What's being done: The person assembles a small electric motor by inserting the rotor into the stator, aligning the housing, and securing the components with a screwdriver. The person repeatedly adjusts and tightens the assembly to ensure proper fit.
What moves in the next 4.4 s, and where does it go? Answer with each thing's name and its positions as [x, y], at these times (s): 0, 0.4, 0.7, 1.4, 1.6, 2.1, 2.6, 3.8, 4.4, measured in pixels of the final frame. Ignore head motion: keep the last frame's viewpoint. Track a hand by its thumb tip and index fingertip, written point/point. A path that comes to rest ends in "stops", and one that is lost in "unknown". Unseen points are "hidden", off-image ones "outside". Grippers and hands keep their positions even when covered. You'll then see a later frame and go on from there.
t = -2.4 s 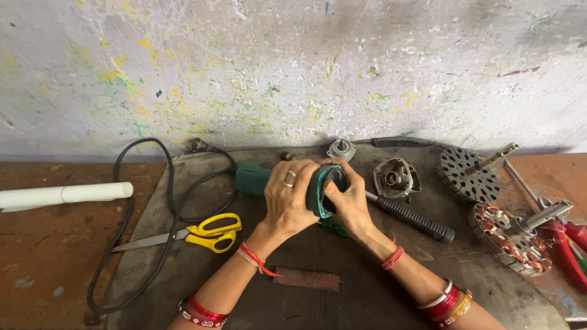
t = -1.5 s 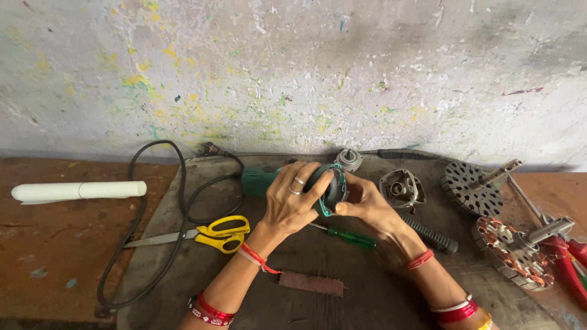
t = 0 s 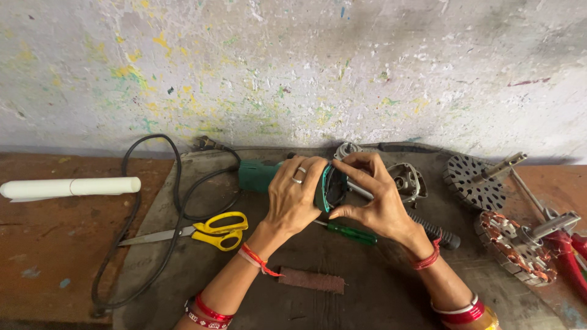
green angle grinder motor housing with cord: [292, 182] [291, 180] [291, 182] [291, 180] [290, 180] [273, 177] stops
metal rotor armature with fan: hidden hidden hidden hidden hidden [335, 178] [336, 183] [360, 170] [341, 177]
left hand: [332, 196]/[324, 160] [339, 202]/[322, 158] [332, 192]/[322, 159] [340, 196]/[319, 157] [331, 187]/[318, 157] [299, 175]/[305, 150] [312, 175]/[305, 151] [316, 175]/[306, 152] [308, 184]/[313, 158]
right hand: [333, 219]/[336, 162] [327, 216]/[339, 158] [327, 218]/[340, 157] [323, 213]/[339, 157] [333, 208]/[350, 147] [340, 188]/[352, 148] [326, 196]/[335, 162] [395, 162]/[389, 162] [348, 200]/[353, 162]

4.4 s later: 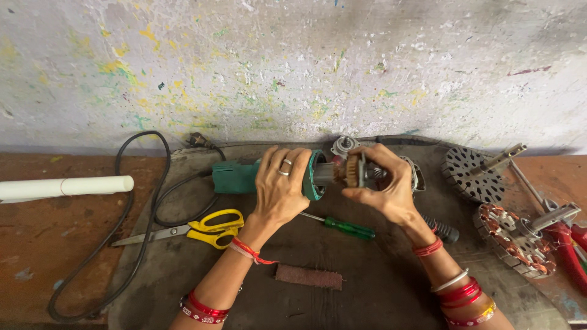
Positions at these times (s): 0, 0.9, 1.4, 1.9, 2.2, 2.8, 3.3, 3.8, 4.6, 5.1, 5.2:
metal rotor armature with fan: [338, 171] [328, 179] stops
right hand: [344, 194]/[349, 155] [323, 211]/[331, 155] [329, 201]/[329, 168] [332, 184]/[334, 163] [343, 187]/[341, 155] [333, 188]/[334, 167] [332, 186]/[338, 164] [342, 191]/[335, 160] [360, 187]/[345, 171] [350, 177]/[346, 174] [357, 179]/[346, 164]

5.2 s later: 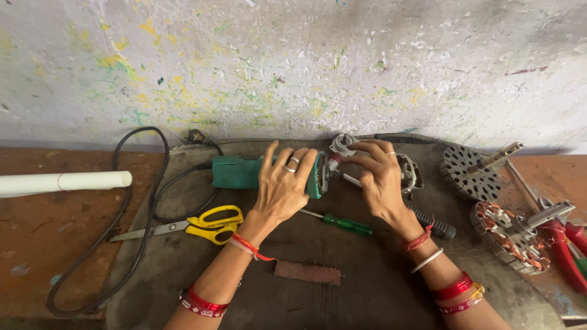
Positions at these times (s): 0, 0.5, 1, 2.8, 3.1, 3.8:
green angle grinder motor housing with cord: [268, 174] [269, 175] [276, 178] stops
metal rotor armature with fan: [324, 174] [325, 177] [333, 193] [335, 200] [335, 200] [329, 198]
right hand: [356, 175]/[345, 160] [351, 177]/[344, 164] [353, 165]/[344, 161] [347, 169]/[341, 169] [346, 170]/[341, 171] [330, 189]/[330, 165]

